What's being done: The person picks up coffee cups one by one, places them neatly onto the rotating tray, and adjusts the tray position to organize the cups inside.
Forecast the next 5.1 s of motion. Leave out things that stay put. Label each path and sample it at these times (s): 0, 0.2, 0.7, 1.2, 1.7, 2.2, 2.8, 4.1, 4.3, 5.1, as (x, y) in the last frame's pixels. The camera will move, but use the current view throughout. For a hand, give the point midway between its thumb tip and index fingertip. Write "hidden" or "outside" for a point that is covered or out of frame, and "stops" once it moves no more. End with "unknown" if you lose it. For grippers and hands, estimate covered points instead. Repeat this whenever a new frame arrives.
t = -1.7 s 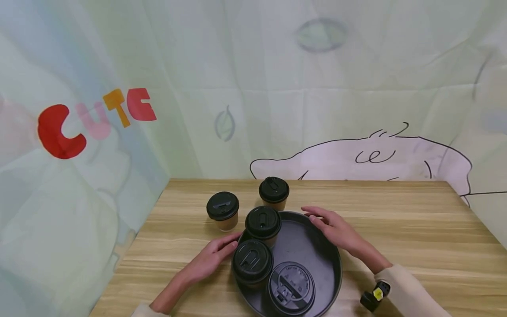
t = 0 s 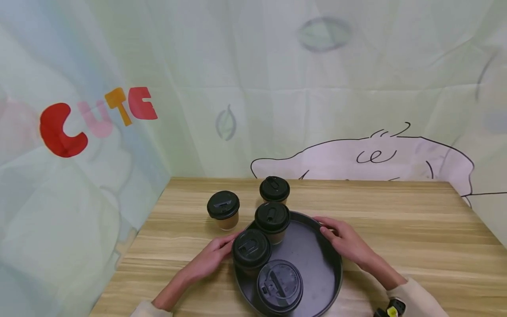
brown paper cup with black lid: (273, 222) (274, 221) (281, 220) stops
paper cup with dark gray lid: (280, 286) (277, 285) (270, 282) stops
right hand: (305, 222) (308, 224) (314, 232) (314, 231) (309, 197) (287, 186) (268, 183) (260, 187) stops

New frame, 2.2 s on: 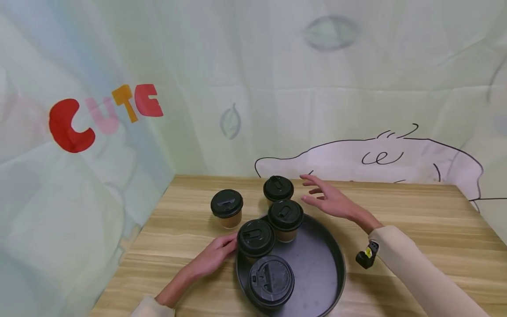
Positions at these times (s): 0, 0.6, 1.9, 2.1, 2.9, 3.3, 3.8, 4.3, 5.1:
brown paper cup with black lid: (278, 192) (278, 192) (278, 190) (278, 189) (278, 189) (282, 187) (309, 183) (343, 186) (333, 245)
right hand: (290, 186) (272, 182) (264, 186) (263, 187) (262, 187) (265, 186) (292, 177) (325, 181) (314, 240)

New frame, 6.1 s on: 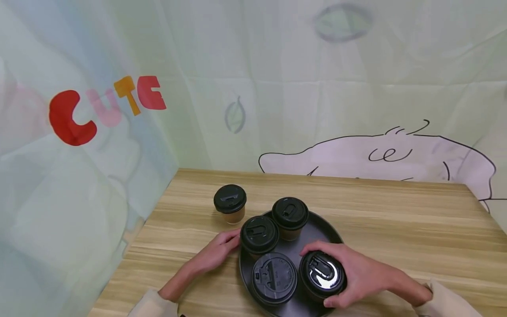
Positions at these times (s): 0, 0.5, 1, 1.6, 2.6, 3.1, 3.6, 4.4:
brown paper cup with black lid: (290, 218) (290, 218) (290, 218) (290, 218) (290, 218) (290, 218) (298, 219) (313, 225)
brown paper cup with black lid: (260, 237) (260, 237) (260, 237) (260, 237) (260, 237) (259, 236) (263, 230) (274, 221)
paper cup with dark gray lid: (274, 279) (274, 279) (274, 279) (274, 279) (274, 279) (273, 278) (266, 271) (259, 254)
brown paper cup with black lid: (322, 276) (321, 277) (321, 277) (321, 277) (321, 277) (320, 278) (314, 282) (295, 286)
right hand: (302, 274) (302, 274) (302, 275) (317, 212) (295, 209) (296, 209) (305, 213) (321, 229)

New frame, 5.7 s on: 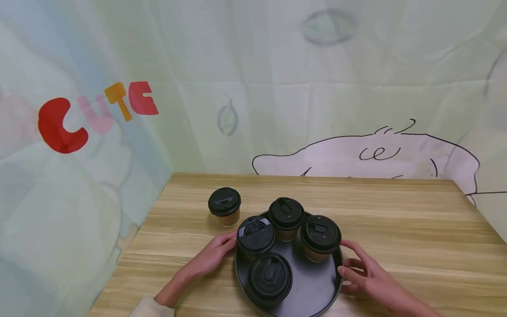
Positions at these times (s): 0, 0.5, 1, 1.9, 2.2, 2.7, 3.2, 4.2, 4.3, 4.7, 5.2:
brown paper cup with black lid: (320, 238) (322, 243) (322, 243) (324, 248) (326, 254) (325, 262) stops
brown paper cup with black lid: (286, 218) (291, 218) (291, 218) (297, 219) (302, 221) (308, 224) stops
paper cup with dark gray lid: (256, 238) (259, 233) (258, 233) (261, 229) (265, 226) (271, 221) stops
brown paper cup with black lid: (270, 278) (265, 275) (265, 275) (261, 271) (259, 265) (256, 257) stops
left hand: (237, 232) (234, 230) (234, 230) (233, 230) (235, 230) (235, 230) (232, 230) (211, 199) (214, 196) stops
right hand: (325, 252) (327, 255) (320, 224) (318, 228) (322, 235) (328, 247) (320, 232) stops

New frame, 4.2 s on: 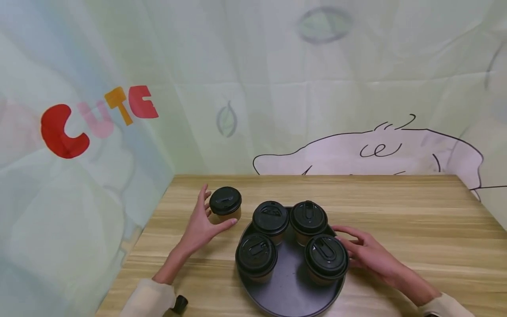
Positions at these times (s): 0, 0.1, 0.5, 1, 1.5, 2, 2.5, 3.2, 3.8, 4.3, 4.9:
brown paper cup with black lid: (227, 205) (227, 205) (228, 205) (226, 205) (211, 213) (200, 237) (208, 273) (284, 285) (292, 290) (293, 292) (295, 293)
left hand: (212, 200) (215, 197) (220, 194) (219, 197) (206, 205) (197, 226) (207, 263) (283, 278) (290, 284) (292, 289) (296, 293)

